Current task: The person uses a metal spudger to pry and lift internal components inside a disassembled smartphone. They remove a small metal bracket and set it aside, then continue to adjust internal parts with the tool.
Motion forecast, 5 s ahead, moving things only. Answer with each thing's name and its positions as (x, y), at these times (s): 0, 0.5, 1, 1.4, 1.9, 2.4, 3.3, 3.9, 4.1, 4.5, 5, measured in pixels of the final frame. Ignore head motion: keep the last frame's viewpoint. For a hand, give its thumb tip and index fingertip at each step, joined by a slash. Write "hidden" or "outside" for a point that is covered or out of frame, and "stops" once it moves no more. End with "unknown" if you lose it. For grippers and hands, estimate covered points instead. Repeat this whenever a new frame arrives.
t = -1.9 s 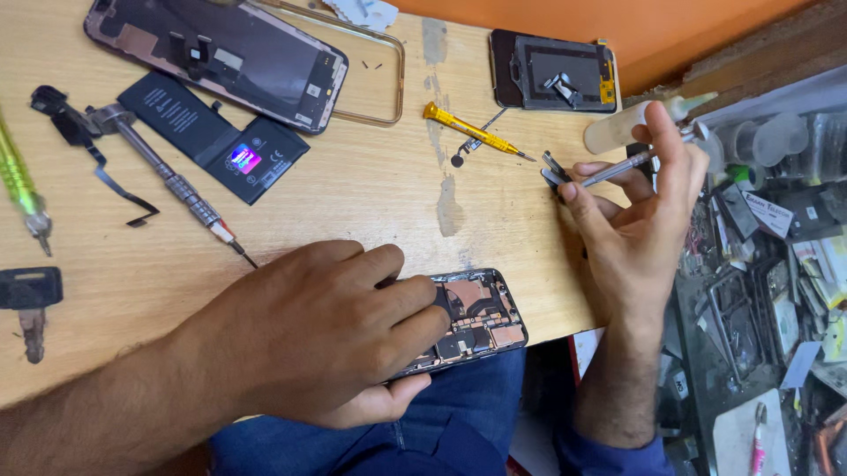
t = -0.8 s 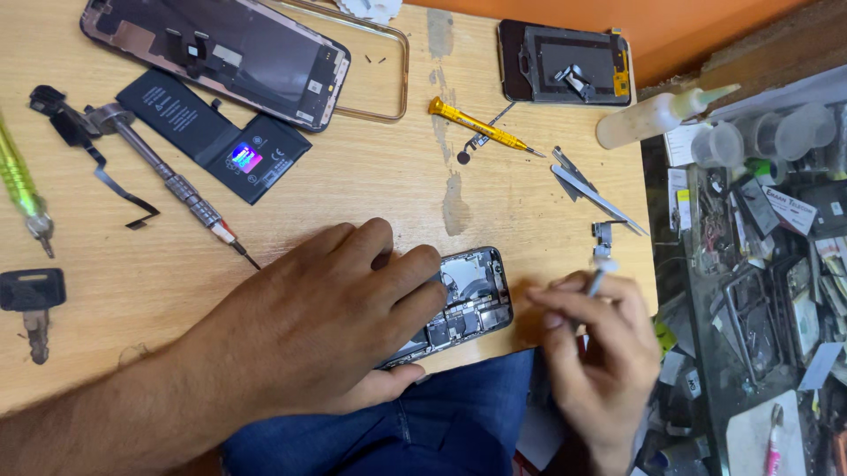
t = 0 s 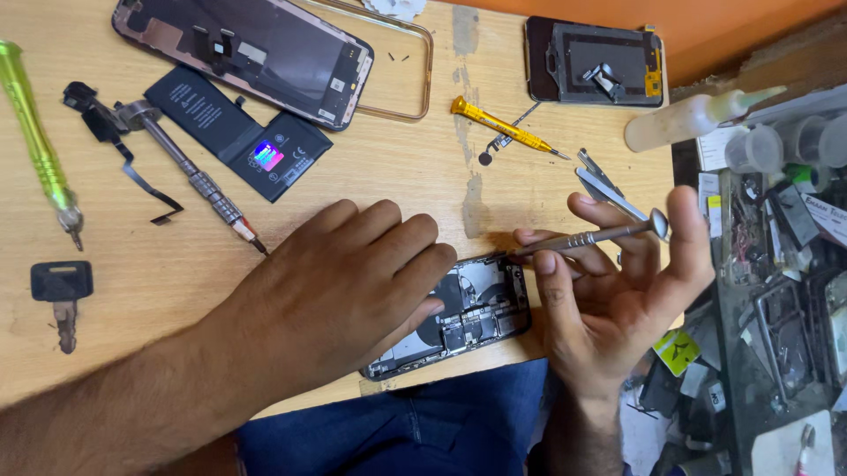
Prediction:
silver precision screwdriver: (582, 239) (580, 235) (572, 232) (593, 249) (538, 262) (526, 280) (528, 261) (539, 360) (493, 347) (488, 332) (481, 325)
left hand: (434, 320)/(431, 271) (435, 313)/(428, 268) (437, 316)/(428, 271) (425, 307)/(424, 267) (386, 285)/(397, 257) (392, 266)/(393, 244) (404, 319)/(399, 259) (394, 370)/(414, 251) (399, 370)/(400, 273) (399, 376)/(404, 269) (399, 372)/(408, 261)
right hand: (555, 249)/(694, 205) (547, 248)/(669, 195) (542, 244)/(661, 177) (568, 250)/(595, 214) (513, 269)/(524, 250) (512, 284)/(511, 264) (508, 281)/(516, 258) (541, 365)/(630, 383) (512, 364)/(559, 391) (493, 338)/(535, 349) (493, 336)/(532, 350)

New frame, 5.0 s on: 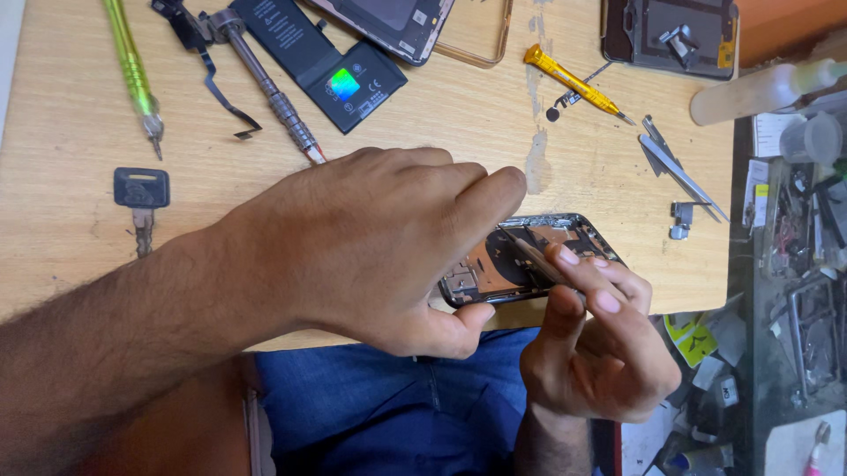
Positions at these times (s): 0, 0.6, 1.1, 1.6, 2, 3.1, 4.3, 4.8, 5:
silver precision screwdriver: (556, 275) (536, 283) (543, 290) (552, 280) (543, 271) (724, 241) (592, 41) (706, 88) (739, 186)
opened smartphone chassis: (521, 258) (523, 256) (524, 254) (519, 255) (521, 258) (525, 266) (502, 271) stops
left hand: (468, 315)/(490, 200) (468, 324)/(454, 246) (461, 314)/(460, 222) (465, 318)/(466, 218) (469, 319)/(469, 219) (467, 332)/(481, 202) (470, 271)/(488, 216) (477, 262)/(478, 225) (479, 248)/(474, 246)
right hand: (566, 287)/(614, 301) (531, 303)/(569, 331) (553, 312)/(599, 319) (553, 302)/(604, 300) (571, 302)/(622, 301) (746, 244)/outside (521, 105)/outside (625, 127)/(747, 24) (674, 236)/(675, 204)

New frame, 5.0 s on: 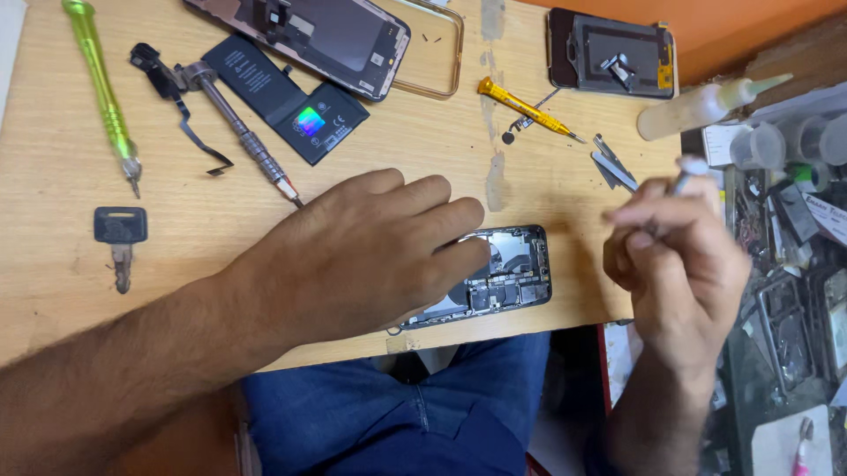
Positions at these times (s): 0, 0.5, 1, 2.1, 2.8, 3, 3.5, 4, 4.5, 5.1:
silver precision screwdriver: (672, 193) (562, 271) (499, 279) (736, 262) (719, 256) (720, 256) (716, 257) (710, 260) stops
opened smartphone chassis: (476, 282) (472, 287) (472, 294) (486, 276) (503, 273) (505, 274) (525, 270) (527, 268) (510, 270) (476, 284)
left hand: (446, 262)/(441, 260) (459, 270)/(459, 255) (456, 266)/(455, 252) (459, 289)/(474, 257) (482, 294)/(481, 278) (476, 300)/(478, 278) (478, 293)/(479, 278) (480, 292)/(491, 278) (478, 284)/(480, 268) (492, 255)/(470, 240)
right hand: (624, 241)/(619, 212) (513, 302)/(517, 275) (523, 313)/(517, 293) (710, 290)/(699, 284) (679, 269)/(664, 267) (676, 276)/(664, 268) (668, 265)/(650, 262) (662, 269)/(646, 265) stops

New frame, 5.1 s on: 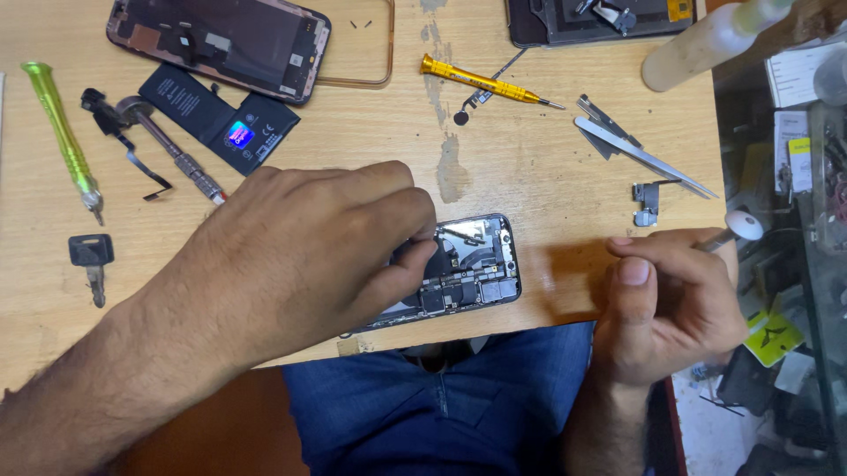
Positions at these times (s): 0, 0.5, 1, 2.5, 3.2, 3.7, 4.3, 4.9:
silver precision screwdriver: (713, 242) (593, 239) (492, 210) (482, 209) (515, 200) (587, 167) (562, 172) (593, 190)
flex cable with small metal bracket: (458, 237) (450, 257) (434, 257) (435, 245) (457, 234) (477, 224) (485, 222) (490, 239)
left hand: (415, 255)/(393, 240) (414, 276)/(392, 263) (408, 294)/(388, 272) (387, 248)/(369, 252) (448, 270)/(459, 235) (470, 253)/(459, 239) (459, 224)/(450, 244) (453, 244)/(439, 261)
right hand: (639, 259)/(631, 254) (518, 261)/(532, 232) (448, 260)/(461, 236) (445, 261)/(450, 238) (478, 254)/(480, 240) (571, 238)/(537, 201) (505, 250)/(520, 207) (513, 251)/(534, 226)

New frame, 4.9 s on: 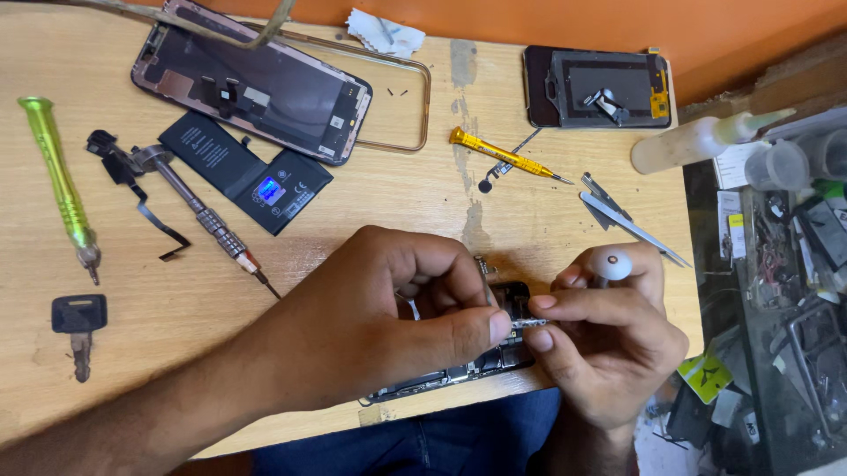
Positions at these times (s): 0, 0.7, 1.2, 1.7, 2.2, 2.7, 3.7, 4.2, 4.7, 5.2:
silver precision screwdriver: (603, 278) (613, 285) (623, 292) (603, 308) (595, 311) (594, 315) (605, 314) (579, 322) (569, 285) (576, 275)
flex cable with small metal bracket: (516, 321) (517, 327) (517, 329) (494, 322) (487, 325) (488, 327) (507, 333) (501, 334) (509, 334) (521, 331)
left hand: (495, 334)/(471, 344) (496, 336)/(489, 349) (499, 339)/(487, 350) (485, 346)/(480, 343) (487, 356)/(473, 343) (490, 356)/(470, 343) (495, 363)/(483, 339) (487, 376)/(470, 352) (494, 377)/(472, 350) (502, 348)/(494, 335)
right hand: (531, 329)/(549, 305) (536, 329)/(556, 304) (540, 327)/(562, 309) (514, 324)/(543, 308) (513, 328)/(538, 313) (511, 329)/(541, 311) (506, 330)/(547, 316) (501, 337)/(542, 322) (513, 340)/(534, 306) (542, 329)/(543, 314)

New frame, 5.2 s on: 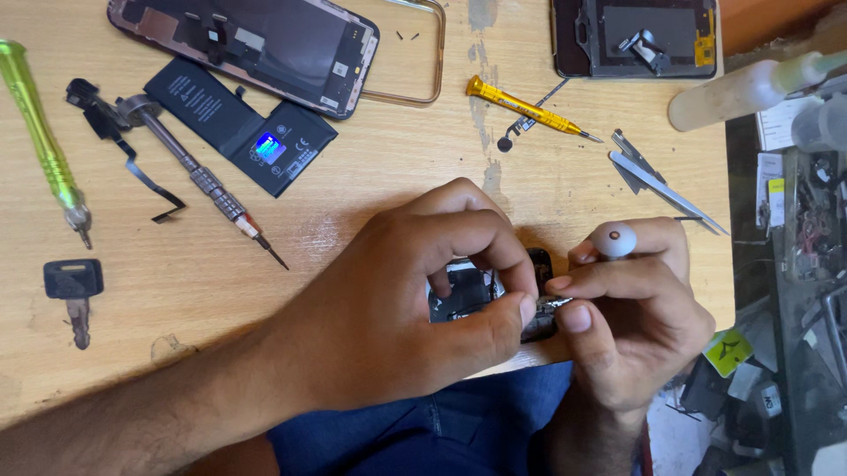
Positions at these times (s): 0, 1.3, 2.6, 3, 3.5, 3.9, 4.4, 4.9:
silver precision screwdriver: (611, 243) (624, 252) (632, 217) (553, 208) (570, 235) stops
flex cable with small metal bracket: (545, 304) (530, 291) (555, 290) (561, 317) (553, 315) (548, 322) (541, 328) (538, 326)
left hand: (526, 324)/(516, 308) (523, 316)/(508, 296) (524, 307)/(521, 300) (538, 321)/(533, 321) (527, 319)/(527, 318) (533, 311)/(529, 336) (535, 320)/(544, 334) (533, 313)/(534, 323)
right hand: (567, 302)/(568, 285) (536, 292)/(567, 277) (619, 225)/(676, 203) (568, 243)/(576, 205) (551, 329)/(606, 305) (550, 320)/(588, 311) (553, 328)/(584, 319) (553, 322)/(574, 316)

